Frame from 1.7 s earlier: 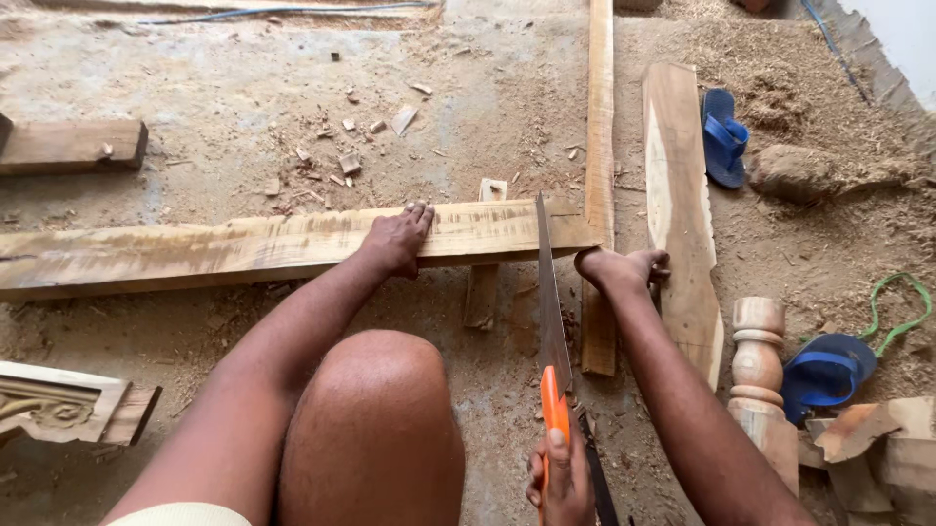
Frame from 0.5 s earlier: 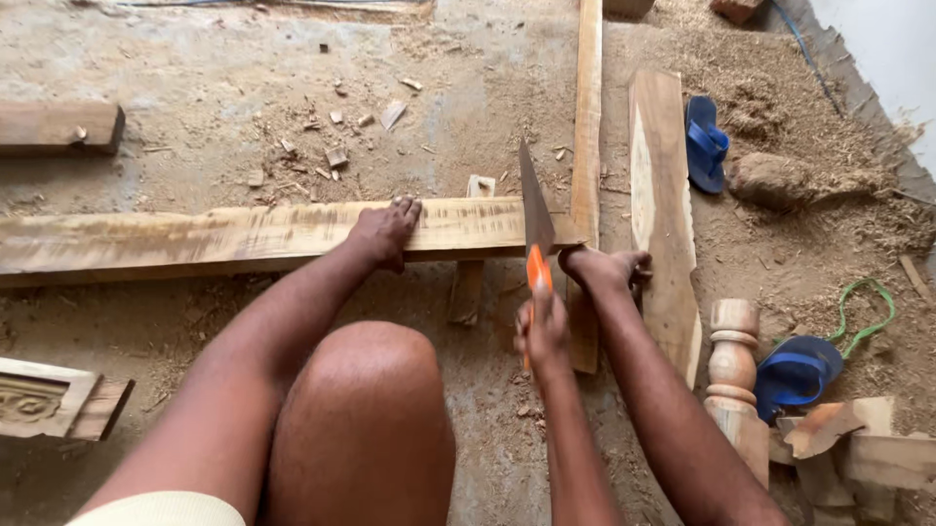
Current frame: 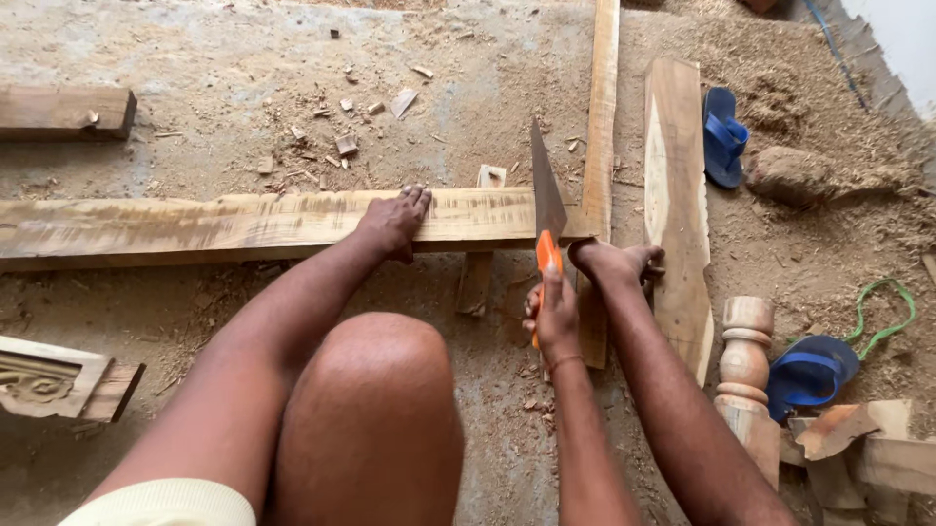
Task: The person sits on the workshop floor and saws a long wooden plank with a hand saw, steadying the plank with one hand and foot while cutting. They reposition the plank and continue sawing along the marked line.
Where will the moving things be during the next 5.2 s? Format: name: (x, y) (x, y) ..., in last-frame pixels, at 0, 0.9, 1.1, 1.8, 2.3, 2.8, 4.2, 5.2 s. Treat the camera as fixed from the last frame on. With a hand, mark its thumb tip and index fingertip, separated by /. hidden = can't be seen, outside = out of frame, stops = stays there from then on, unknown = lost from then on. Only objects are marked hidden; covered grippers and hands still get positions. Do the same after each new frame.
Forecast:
hand saw with orange handle: (548, 226) (561, 341) (548, 262) (548, 228) (564, 323) (565, 305) (562, 270) (577, 336)
long wooden plank: (285, 226) (297, 227) (294, 228) (291, 225) (297, 225) (296, 228) (296, 232) (304, 229)
left hand: (404, 259)/(428, 186) (424, 227)/(447, 190) (417, 228)/(445, 190) (418, 237)/(447, 187) (425, 245)/(447, 190) (427, 247)/(447, 195) (433, 258)/(453, 193) (424, 241)/(452, 190)
right hand: (665, 244)/(623, 260) (657, 219)/(634, 268) (625, 201)/(640, 256) (674, 237)/(668, 261) (672, 230)/(632, 249) (658, 236)/(609, 226) (658, 233)/(596, 225) (658, 228)/(605, 225)

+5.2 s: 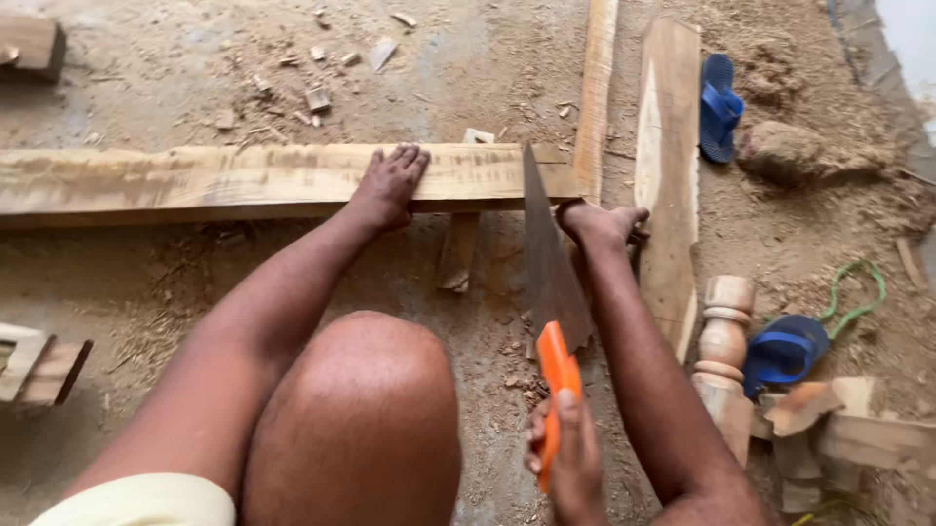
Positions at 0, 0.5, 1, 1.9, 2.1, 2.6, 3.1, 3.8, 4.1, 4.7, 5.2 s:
hand saw with orange handle: (553, 304) (545, 260) (545, 224) (541, 197) (544, 242) (543, 208) (541, 184) (548, 294) (540, 180) (545, 291) (539, 242)
long wooden plank: (263, 180) (266, 182) (266, 181) (270, 181) (271, 182) (269, 181) (268, 180) (272, 181) (269, 181) (269, 188) (251, 197)
left hand: (398, 199)/(429, 145) (402, 194)/(435, 140) (407, 208)/(432, 142) (404, 203)/(430, 143) (405, 206)/(431, 143) (403, 201)/(436, 138) (403, 201)/(434, 140) (411, 213)/(432, 145) (406, 197)/(433, 140) (403, 207)/(433, 154) (406, 233)/(430, 177)
right hand: (643, 196)/(589, 191) (645, 208)/(599, 200) (574, 254)/(589, 223) (570, 238)/(584, 222) (574, 243)/(593, 217) (585, 253)/(599, 207) (571, 239)/(599, 208) (560, 229)/(601, 193) (547, 233)/(605, 183) (587, 186)/(673, 205) (651, 194)/(647, 207)

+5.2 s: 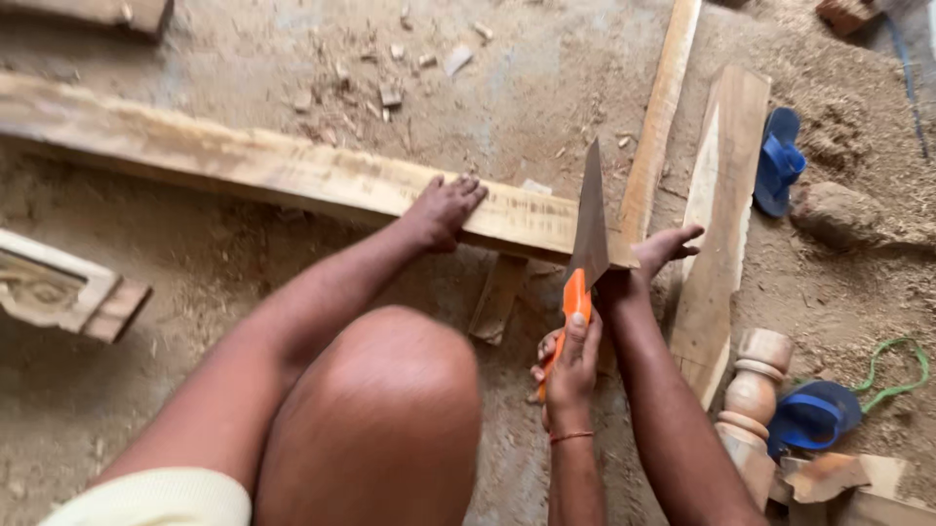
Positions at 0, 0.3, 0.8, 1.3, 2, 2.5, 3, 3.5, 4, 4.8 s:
hand saw with orange handle: (585, 263) (585, 258) (581, 249) (580, 249) (580, 249) (566, 245) (567, 239) (563, 239) (556, 245) (578, 244)
short flat wooden support block: (509, 270) (509, 270) (509, 270) (513, 250) stops
left hand: (451, 233)/(484, 183) (455, 226)/(487, 176) (446, 202)/(491, 167) (433, 220)/(485, 171) (425, 202)/(487, 174) (397, 249)/(437, 195) (183, 236)/(205, 146) (378, 223)/(407, 155) (391, 196)/(428, 148) (409, 221)/(437, 153)
right hand: (704, 234)/(695, 246) (703, 235)/(700, 240) (709, 250)/(688, 252) (713, 253)/(677, 242) (472, 330)/(483, 306) (507, 340)/(548, 322) (507, 314)/(528, 306) (507, 320)/(558, 298) (499, 329)/(526, 310) (569, 275)/(567, 265)

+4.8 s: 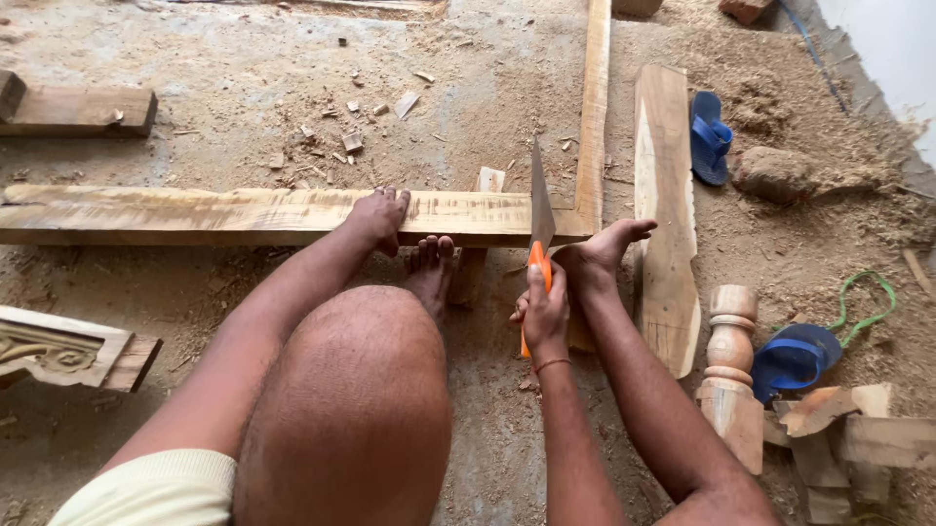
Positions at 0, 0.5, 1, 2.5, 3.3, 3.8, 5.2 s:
long wooden plank: (290, 216) (289, 232) (291, 242) stops
left hand: (390, 252)/(405, 188) (394, 229)/(409, 198) (398, 243)/(411, 196) (397, 269)/(407, 205) (399, 274)/(406, 202) stops
right hand: (535, 268)/(537, 262) (539, 291)/(545, 279) (543, 285)/(547, 271) (562, 282)/(557, 267) (561, 270)/(544, 272) (566, 252)/(548, 254) (556, 265)/(542, 266)

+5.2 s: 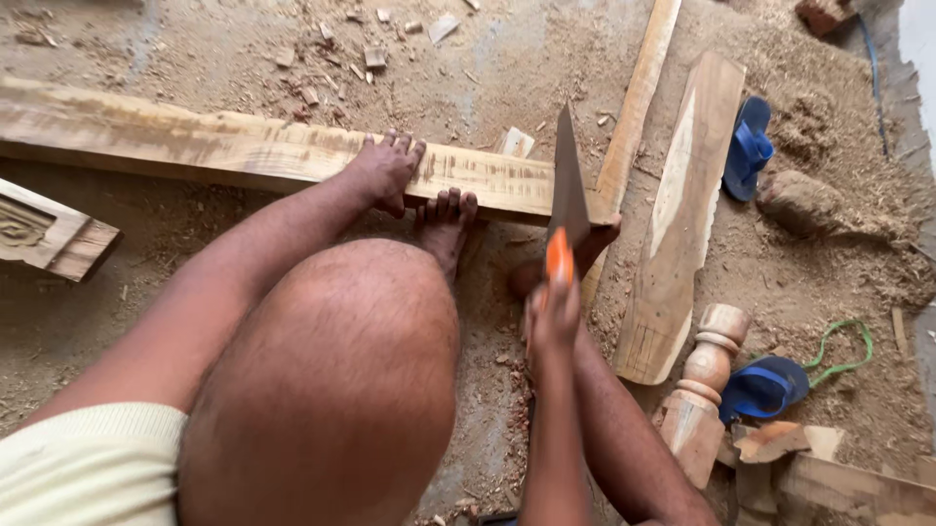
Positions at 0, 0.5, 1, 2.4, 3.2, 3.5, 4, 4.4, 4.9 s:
hand saw with orange handle: (566, 224) (564, 240) (563, 255) (562, 246) (562, 240) (557, 297) (551, 280) (570, 306) (559, 232)
right hand: (566, 245)/(549, 242) (568, 244)/(552, 241) (562, 249)/(547, 245) (563, 286)/(549, 279) (560, 252)/(543, 249) (564, 266)/(545, 263) (555, 336)/(539, 332) (578, 389)/(558, 377) (683, 267)/(651, 255)

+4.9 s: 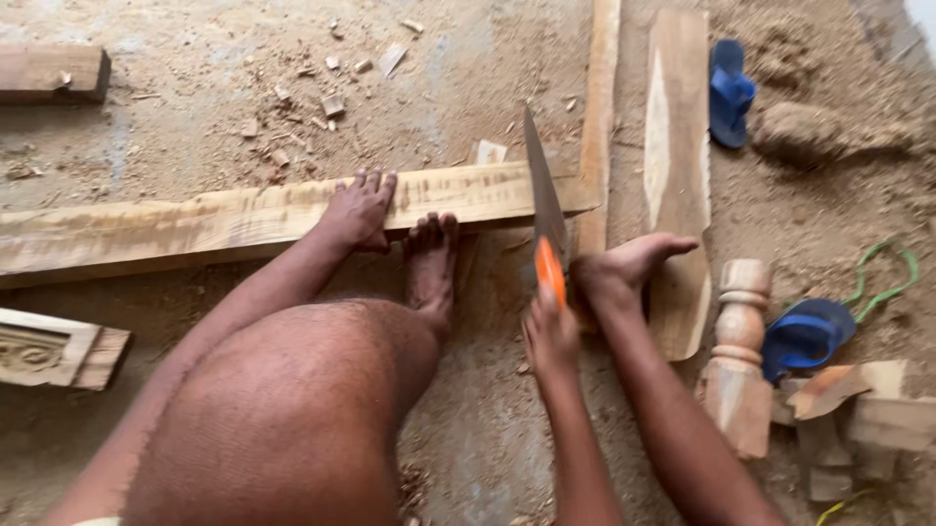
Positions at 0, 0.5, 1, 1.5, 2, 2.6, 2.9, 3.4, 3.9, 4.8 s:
hand saw with orange handle: (548, 231) (541, 263) (544, 288) (545, 210) (545, 202) (545, 223) (564, 335) (569, 328) (577, 314) (584, 290)
left hand: (384, 253)/(391, 169) (381, 245)/(388, 165) (383, 250)/(388, 167) (383, 252)/(389, 169) (385, 251)/(389, 167) (386, 246)/(388, 164) (386, 246)/(387, 173) (386, 232)/(390, 194) (395, 232)/(357, 213) (397, 219)/(385, 192)
right hand: (679, 237)/(647, 231) (697, 226)/(673, 202) (655, 265)/(647, 213) (602, 276)/(650, 228) (603, 266)/(650, 225) (626, 268)/(660, 215) (609, 270)/(655, 225) (616, 271)/(655, 224) (625, 249)/(657, 219) (701, 205)/(671, 182)

